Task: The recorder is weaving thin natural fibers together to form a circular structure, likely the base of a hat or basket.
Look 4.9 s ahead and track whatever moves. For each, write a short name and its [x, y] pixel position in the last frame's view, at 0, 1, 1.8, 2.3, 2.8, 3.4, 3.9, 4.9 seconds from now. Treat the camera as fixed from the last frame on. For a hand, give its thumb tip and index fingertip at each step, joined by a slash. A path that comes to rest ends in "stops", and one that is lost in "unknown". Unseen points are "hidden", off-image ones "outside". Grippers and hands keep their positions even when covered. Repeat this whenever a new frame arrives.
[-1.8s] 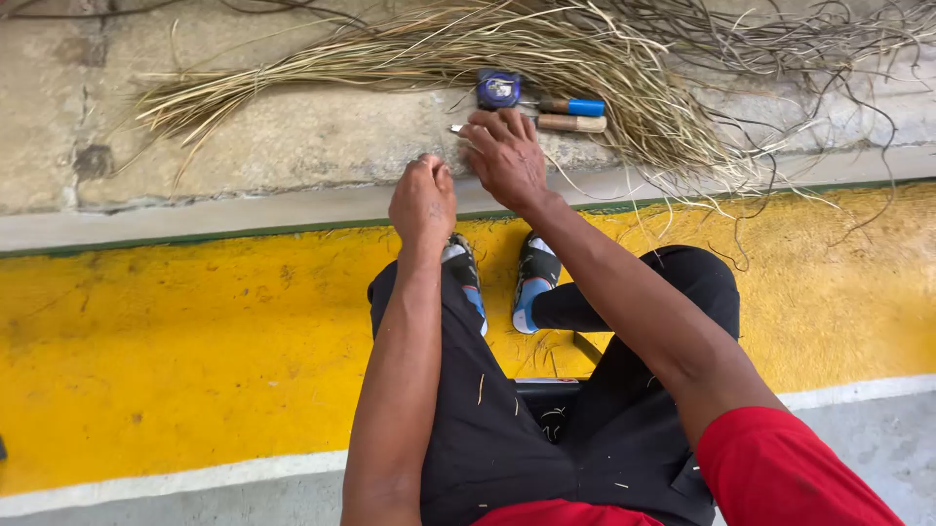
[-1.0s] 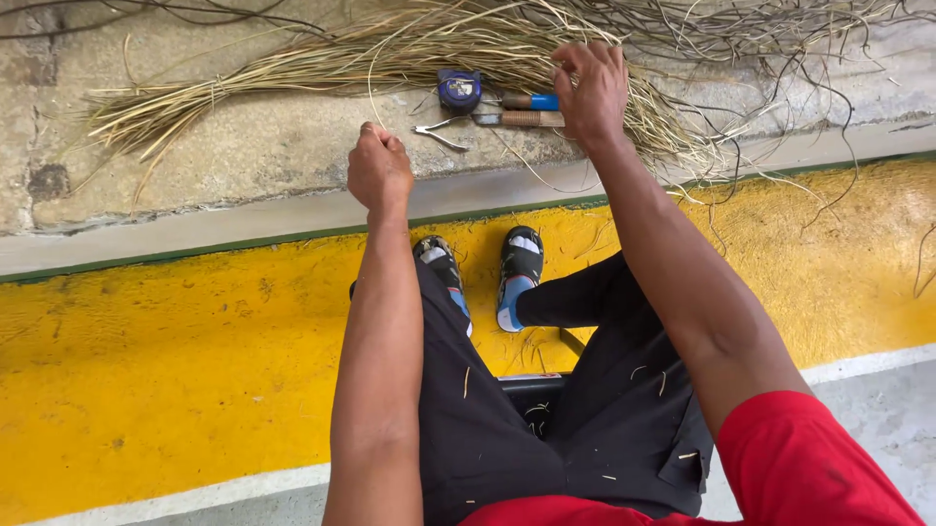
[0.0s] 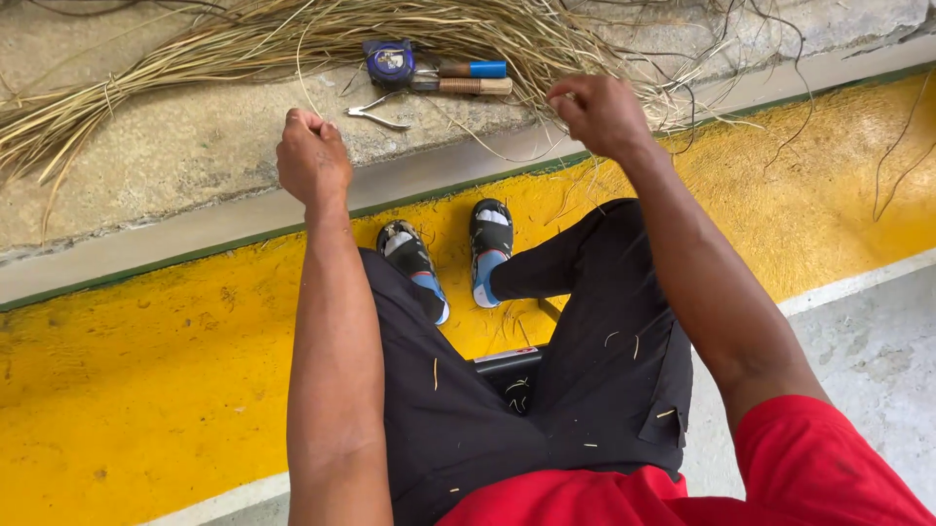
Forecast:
thin pale fiber strand: [304, 44] hidden [288, 67] [374, 107] [387, 142] [391, 149] [352, 129] [444, 165]
left hand: [329, 125]/[321, 131] [331, 130]/[316, 125] [324, 127]/[312, 124] [345, 107]/[363, 123] [359, 116]/[368, 124] [357, 121]/[364, 124] [355, 122]/[363, 129] [330, 114]/[332, 129]
right hand: [555, 98]/[551, 98] [527, 67]/[521, 43] unknown

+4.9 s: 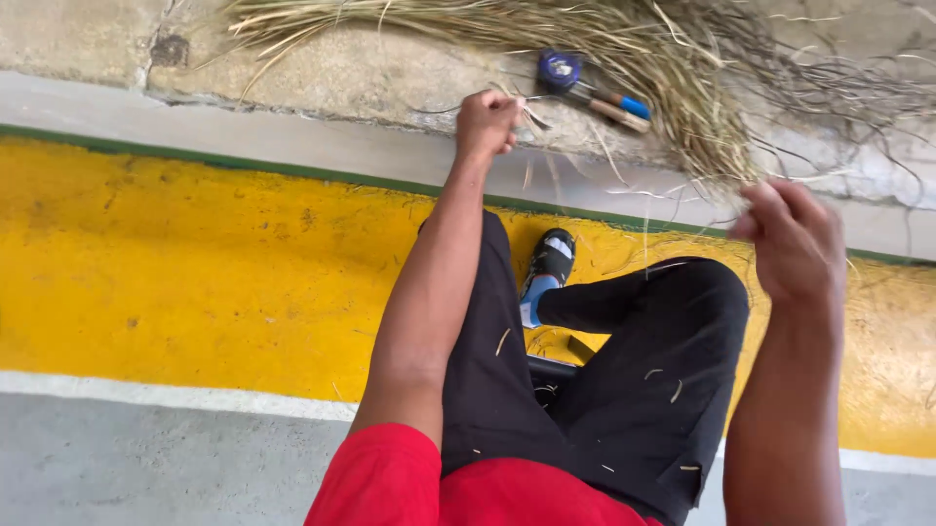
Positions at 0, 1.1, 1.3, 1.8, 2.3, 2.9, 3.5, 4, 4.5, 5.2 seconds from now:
wooden-handled knife: [607, 108] [607, 108] [607, 108] [607, 108] [618, 104] [610, 94] [667, 163] [668, 318] [792, 362] [789, 330]
thin pale fiber strand: [600, 172] [642, 363] [668, 246] [520, 312] [483, 315] [480, 312] [514, 276] [663, 268] [660, 319] [665, 371]
left hand: [519, 103]/[514, 115] [544, 152]/[546, 134] [542, 181]/[521, 150] [568, 286]/[565, 275] [546, 263]/[546, 258] [534, 245]/[537, 238] [552, 241]/[553, 245] [659, 278]/[655, 265] [667, 329]/[659, 323] [638, 425]/[644, 417]
right hand: [746, 195]/[735, 194] [736, 521]/[722, 514] [731, 409]/[719, 397] [649, 119]/[634, 115] [625, 86]/[629, 73] [616, 89]/[620, 70] [665, 157]/[654, 144] [689, 315]/[659, 298] [788, 336]/[760, 336] [784, 304]/[750, 313]

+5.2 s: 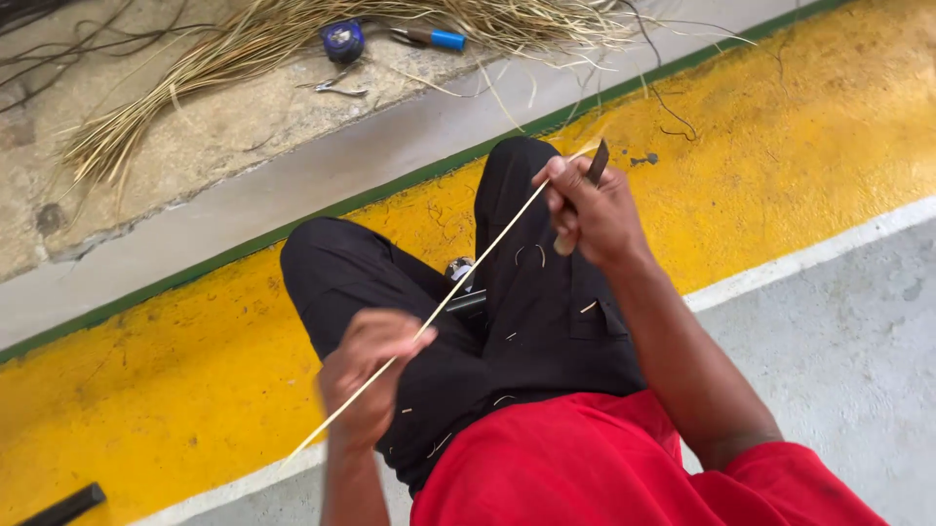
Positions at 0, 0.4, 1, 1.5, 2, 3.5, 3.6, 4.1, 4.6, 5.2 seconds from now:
wooden-handled knife: [585, 190] [541, 224] [491, 236] [516, 207] [490, 239] [517, 233] [515, 232] [473, 266] [615, 152] [591, 128]
thin pale fiber strand: [450, 295] [452, 358] [430, 367] [431, 370] [443, 374] [414, 393] [409, 394] [412, 413] [403, 388] [399, 392]
left hand: [428, 353]/[417, 347] [332, 311]/[339, 290] [488, 256]/[489, 269] [472, 266]/[486, 274] [470, 256]/[486, 273] [473, 269]/[472, 264] [467, 270]/[468, 264] [475, 277]/[471, 278] [431, 284]/[437, 288] [425, 281]/[430, 287]
right hand: [547, 176]/[533, 198] [511, 202]/[502, 221] [499, 239]/[494, 238] [535, 200]/[526, 173] [499, 246]/[492, 236] [490, 252]/[486, 246] [494, 246]/[491, 236] [484, 270]/[484, 269] [589, 103]/[593, 104] [570, 121]/[594, 134]

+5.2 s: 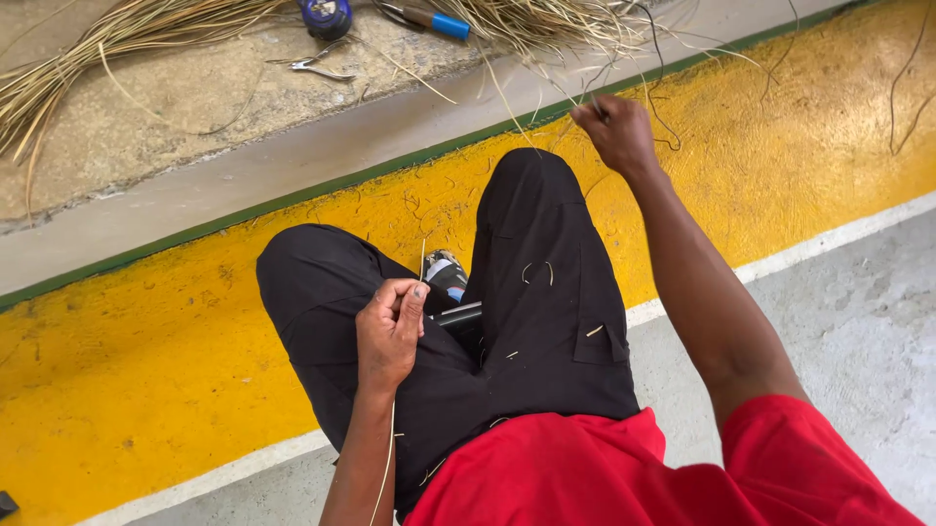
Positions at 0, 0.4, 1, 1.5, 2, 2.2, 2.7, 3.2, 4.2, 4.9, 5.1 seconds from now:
wooden-handled knife: [600, 114] [793, 147] [601, 304] [718, 367] [731, 342] hidden hidden hidden hidden hidden hidden
thin pale fiber strand: [393, 409] [403, 396] [475, 384] [385, 316] [296, 281] [303, 268] [249, 250] [346, 332] [339, 402] [481, 452] [477, 448]
thin pale fiber strand: [563, 91] [550, 143] [521, 256] [504, 264] [485, 253] [484, 250] [348, 209] [296, 201] [371, 213] stops
left hand: [422, 286]/[426, 290] [389, 281]/[400, 282] [472, 229]/[481, 227] [272, 150]/[292, 151] [100, 116]/[131, 123] [97, 138]/[113, 141] outside [219, 250]/[225, 249] [166, 337]/[183, 318] [469, 297]/[466, 283] [474, 309]/[469, 291]
right hand: [578, 104]/[602, 120] [840, 104]/[832, 108] [570, 307]/[588, 320] [685, 369]/[697, 379] [699, 350]/[716, 357] [741, 307]/[755, 312] [694, 32]/[696, 34] outside [446, 168]/[436, 157] [481, 291]/[470, 281] [485, 265]/[483, 262]

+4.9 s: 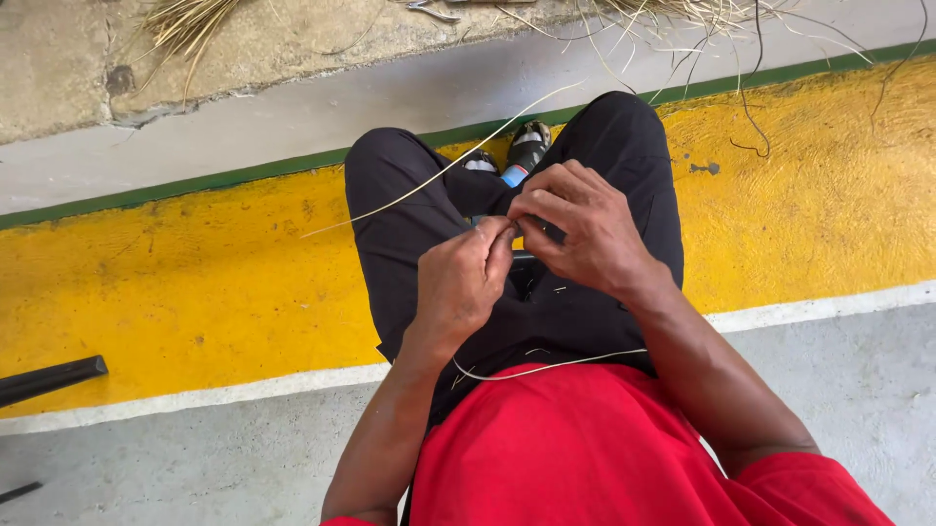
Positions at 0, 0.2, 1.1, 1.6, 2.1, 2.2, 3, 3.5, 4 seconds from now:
thin pale fiber strand: [490, 377] [487, 377] [490, 393] [489, 393] [484, 395] [482, 395] [474, 399] stops
left hand: [510, 234]/[509, 222] [511, 244]/[510, 227] [523, 250]/[521, 243] [527, 260]/[526, 253] [529, 262]/[529, 254] [527, 262]/[527, 255] [521, 264]/[536, 281] [521, 266]/[528, 289] [519, 267]/[526, 289]
right hand: [521, 227]/[513, 211] [530, 210]/[528, 202] [553, 239]/[533, 226] [544, 243]/[532, 240] [544, 239]/[538, 239] [546, 244]/[539, 239] [545, 241]/[535, 242] [540, 258]/[533, 249] [535, 268]/[530, 256]

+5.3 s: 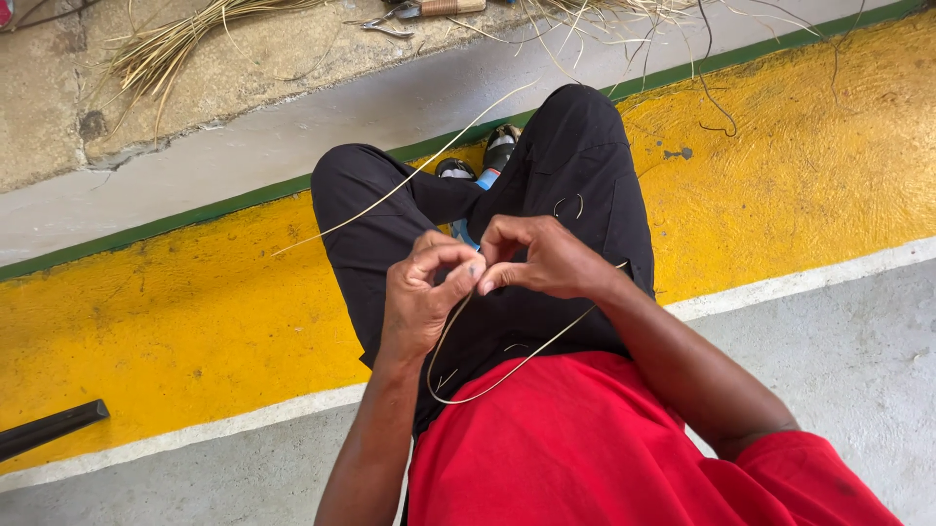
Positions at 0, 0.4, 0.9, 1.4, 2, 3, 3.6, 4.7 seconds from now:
thin pale fiber strand: [453, 402] [508, 408] [557, 427] [805, 203] [479, 244] [619, 262] [621, 254] [608, 252]
left hand: [485, 273]/[485, 266] [481, 261]/[478, 250] [499, 285]/[497, 269] [455, 248]/[453, 232] [473, 256]/[479, 248] [468, 247]/[470, 245] stops
right hand: [483, 292]/[490, 266] [497, 258]/[488, 264] [507, 270]/[501, 274] [638, 134]/[633, 122] [491, 260]/[477, 243] [474, 252]/[474, 237] [479, 245]/[474, 230] [477, 256]/[481, 240]

